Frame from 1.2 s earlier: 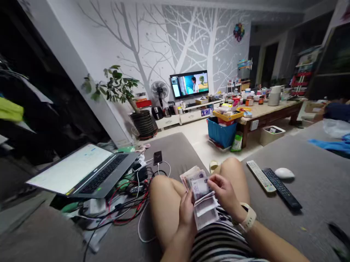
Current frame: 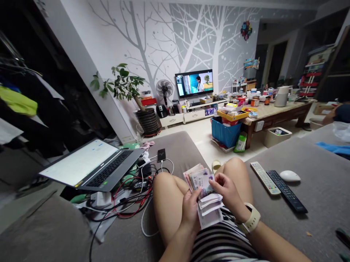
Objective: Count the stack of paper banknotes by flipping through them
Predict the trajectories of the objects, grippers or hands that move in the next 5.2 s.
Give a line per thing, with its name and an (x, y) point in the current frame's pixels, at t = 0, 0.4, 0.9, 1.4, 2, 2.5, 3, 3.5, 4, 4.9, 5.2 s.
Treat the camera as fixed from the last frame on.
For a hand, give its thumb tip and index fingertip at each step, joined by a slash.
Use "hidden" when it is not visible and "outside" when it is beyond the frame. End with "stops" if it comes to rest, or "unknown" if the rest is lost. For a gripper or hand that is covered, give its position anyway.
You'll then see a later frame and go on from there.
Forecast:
right hand: (210, 181)/(215, 186) (212, 181)/(217, 188) (212, 181)/(214, 186) (213, 181)/(213, 186) (212, 181)/(213, 187) (214, 180)/(214, 187) (212, 182)/(216, 182) (213, 181)/(217, 187) (213, 182)/(215, 189) (205, 192)/(208, 171) (206, 187)/(207, 174)

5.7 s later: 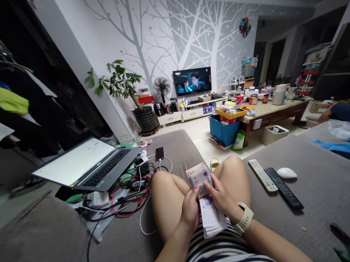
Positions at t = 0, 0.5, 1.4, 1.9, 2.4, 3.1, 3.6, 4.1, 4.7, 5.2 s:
right hand: (205, 183)/(203, 180) (210, 179)/(216, 186) (210, 181)/(212, 185) (211, 180)/(211, 185) (210, 179)/(213, 184) stops

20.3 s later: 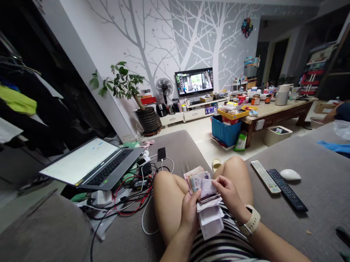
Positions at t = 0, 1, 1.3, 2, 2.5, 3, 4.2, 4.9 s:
right hand: (213, 181)/(218, 188) (214, 180)/(215, 188) (214, 181)/(215, 188) (211, 183)/(217, 184) (213, 182)/(217, 188) (213, 183)/(214, 189) (215, 180)/(214, 187) (214, 192)/(206, 186)

